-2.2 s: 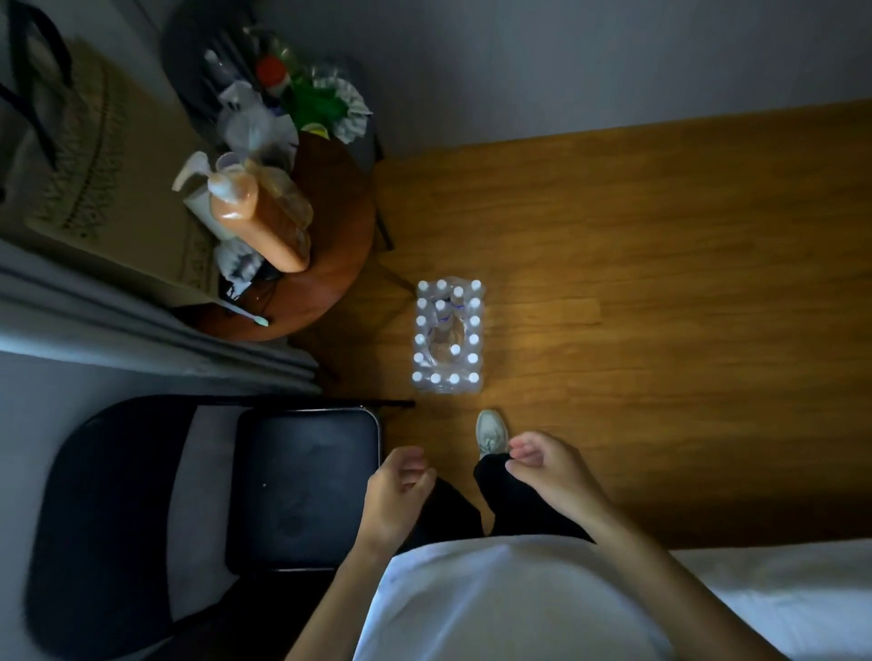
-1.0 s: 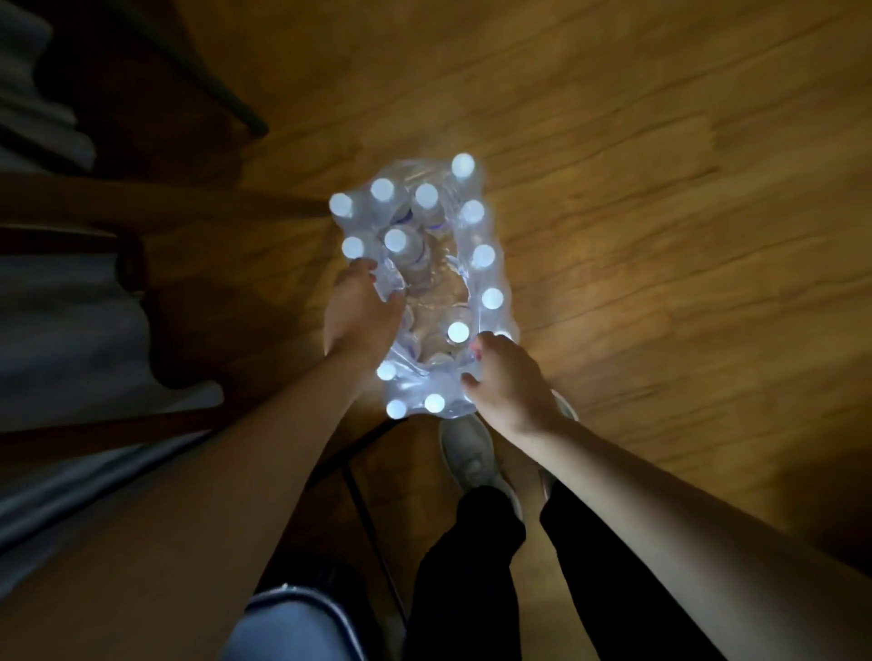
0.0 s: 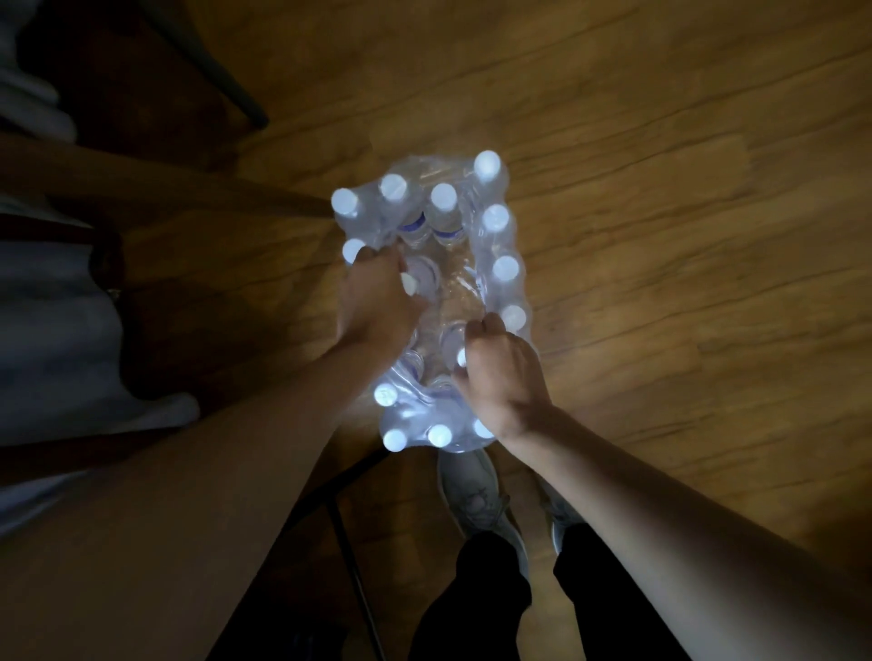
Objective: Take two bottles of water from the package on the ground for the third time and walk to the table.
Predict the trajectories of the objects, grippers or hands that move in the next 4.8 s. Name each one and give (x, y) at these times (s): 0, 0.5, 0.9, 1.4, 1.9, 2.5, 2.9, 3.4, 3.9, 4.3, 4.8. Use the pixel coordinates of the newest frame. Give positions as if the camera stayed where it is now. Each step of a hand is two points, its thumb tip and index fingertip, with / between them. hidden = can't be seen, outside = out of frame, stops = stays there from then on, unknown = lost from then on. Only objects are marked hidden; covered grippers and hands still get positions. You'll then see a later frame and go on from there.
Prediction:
water bottle with blue label: (417, 282) (384, 447) hidden hidden hidden hidden hidden hidden hidden hidden hidden
water bottle with blue label: (458, 352) (515, 439) hidden hidden hidden hidden hidden hidden hidden hidden hidden
left hand: (420, 293)/(404, 269) (401, 494)/(359, 441) unknown
right hand: (464, 357)/(472, 338) (510, 489)/(521, 415) unknown

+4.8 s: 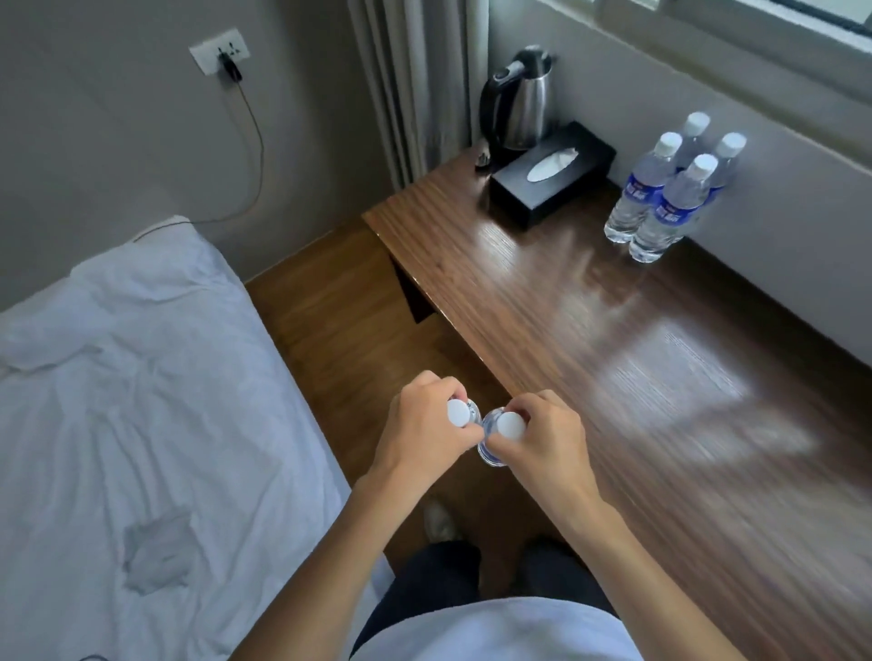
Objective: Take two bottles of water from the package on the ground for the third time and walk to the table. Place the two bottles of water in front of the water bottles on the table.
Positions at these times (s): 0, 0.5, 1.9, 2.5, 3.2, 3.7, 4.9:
water bottle with blue label: (465, 416) (477, 290) (515, 254) (518, 279) (512, 281) (510, 282) (574, 238)
water bottle with blue label: (499, 436) (494, 301) (530, 252) (535, 301) (532, 304) (531, 303) (600, 259)
left hand: (482, 423)/(464, 395) (484, 315)/(479, 297) (510, 292)/(538, 246) (512, 313)/(522, 288) (513, 315)/(512, 291) (510, 316)/(510, 290) (564, 283)/(566, 260)
right hand: (482, 430)/(499, 414) (485, 325)/(502, 322) (521, 291)/(572, 282) (510, 331)/(546, 323) (511, 327)/(546, 327) (508, 323)/(548, 330) (566, 286)/(601, 288)

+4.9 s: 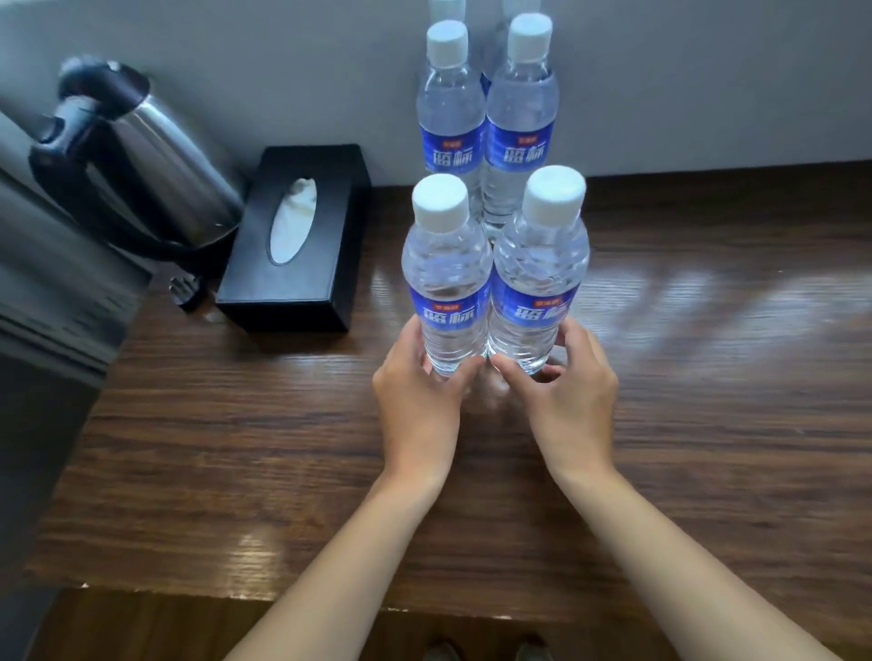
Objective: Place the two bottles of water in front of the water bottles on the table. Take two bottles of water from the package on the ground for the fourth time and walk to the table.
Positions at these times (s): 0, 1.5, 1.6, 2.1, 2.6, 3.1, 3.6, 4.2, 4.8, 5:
water bottle with blue label: (448, 284) (447, 187) (447, 188) (446, 190) (440, 191) (440, 191) (440, 191) hidden hidden hidden
water bottle with blue label: (535, 279) (520, 176) (520, 177) (519, 176) (514, 185) (514, 185) (514, 185) hidden hidden hidden
left hand: (490, 357)/(459, 323) (484, 258)/(451, 218) (483, 259)/(451, 219) (479, 267)/(425, 225) (439, 357)/(421, 314) outside unknown
right hand: (494, 357)/(540, 315) (485, 259)/(519, 232) (485, 259)/(518, 235) (481, 264)/(517, 241) (509, 387)/(522, 364) outside unknown

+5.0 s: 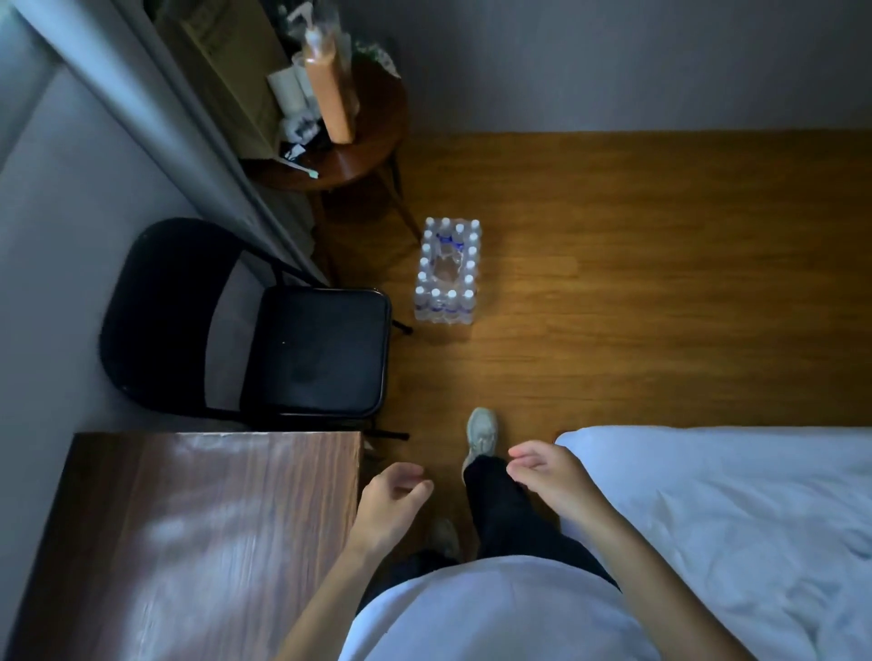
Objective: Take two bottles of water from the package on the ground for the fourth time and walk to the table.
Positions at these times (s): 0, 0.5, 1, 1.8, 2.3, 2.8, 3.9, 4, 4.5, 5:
water bottle with blue label: (444, 232) (444, 232) (444, 232) (444, 232) (444, 232) (445, 231) (443, 242) (444, 242) (443, 230) (450, 193)
water bottle with blue label: (459, 237) (459, 237) (459, 237) (459, 237) (459, 237) (457, 234) (455, 246) (456, 246) (460, 239) (468, 204)
left hand: (428, 479)/(424, 468) (450, 320)/(447, 317) (441, 225)/(440, 224) (442, 183)/(440, 187) (447, 224)/(446, 227) (448, 235)/(447, 232) (444, 236)/(441, 235) (445, 238)/(440, 236) (448, 229)/(444, 224) (454, 191)/(450, 183)
right hand: (509, 467)/(506, 455) (512, 303)/(510, 299) (493, 216)/(492, 215) (470, 175)/(470, 170) (461, 225)/(464, 224) (456, 226)/(460, 220) (461, 240)/(460, 236) (463, 237)/(460, 234) (457, 229)/(461, 222) (463, 192)/(468, 184)

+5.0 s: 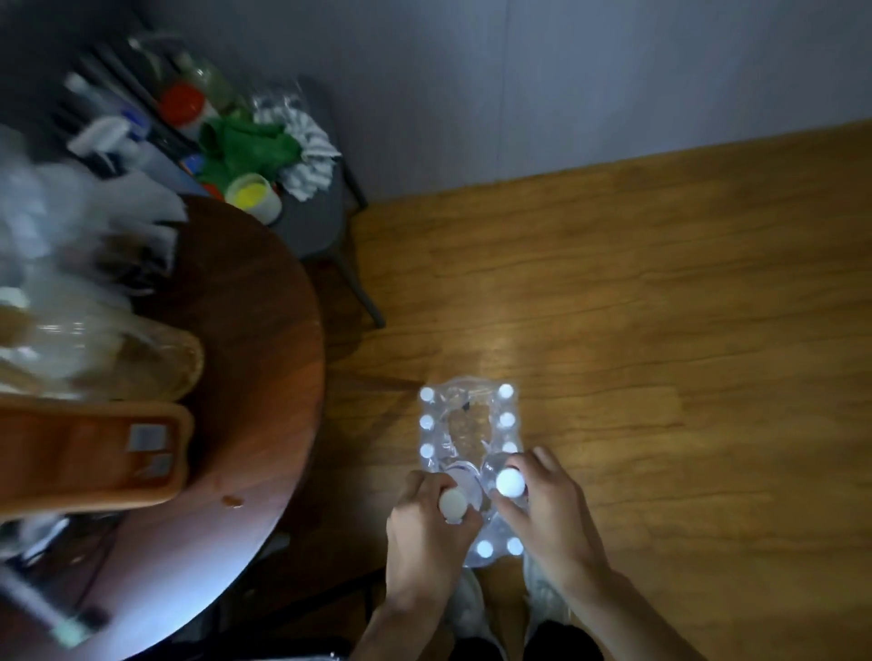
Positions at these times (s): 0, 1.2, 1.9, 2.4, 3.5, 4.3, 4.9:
water bottle with blue label: (504, 478) outside hidden hidden hidden hidden hidden
right hand: (494, 502)/(503, 479) outside unknown

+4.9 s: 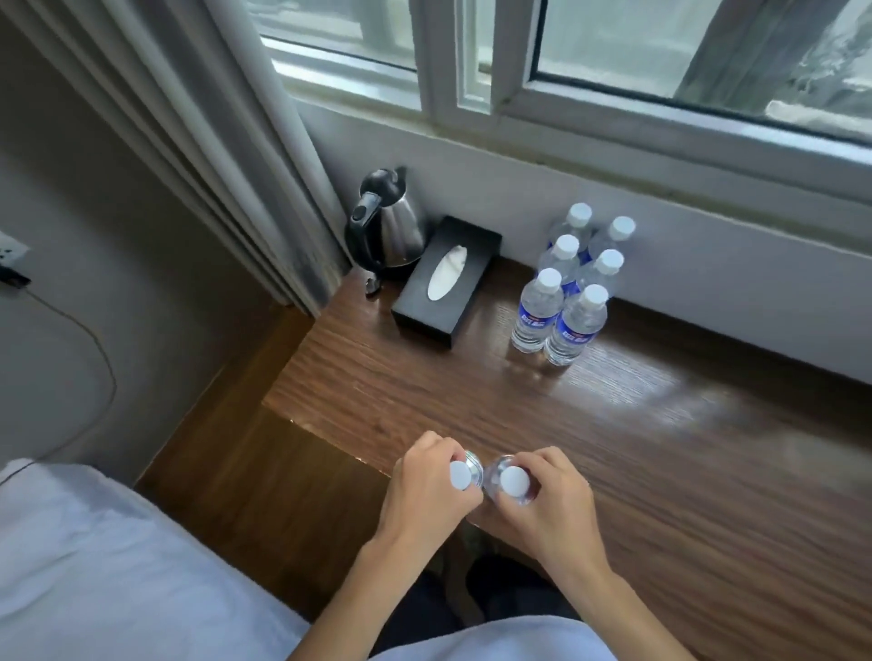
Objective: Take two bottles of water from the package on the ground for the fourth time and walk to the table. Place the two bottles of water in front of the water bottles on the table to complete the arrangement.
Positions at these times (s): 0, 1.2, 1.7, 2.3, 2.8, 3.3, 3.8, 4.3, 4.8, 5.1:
water bottle with blue label: (466, 472) (489, 448) (489, 441) (490, 433) (489, 432) (490, 430) (487, 431) (487, 432) (490, 428) (492, 408)
water bottle with blue label: (507, 480) (531, 473) (535, 469) (536, 460) (538, 459) (539, 457) (538, 458) (538, 461) (541, 455) (543, 435)
left hand: (479, 483)/(466, 461) (494, 494)/(485, 411) (491, 490)/(480, 436) (493, 484)/(483, 438) (488, 483)/(482, 443) (487, 489)/(477, 442) (494, 485)/(467, 442) (493, 484)/(477, 448) (492, 481)/(478, 448) (494, 462)/(482, 431)
right hand: (490, 489)/(501, 478) (507, 495)/(571, 464) (507, 500)/(542, 475) (507, 495)/(539, 469) (506, 492)/(540, 468) (505, 491)/(541, 469) (503, 491)/(542, 470) (500, 490)/(542, 477) (497, 485)/(543, 480) (499, 465)/(547, 460)

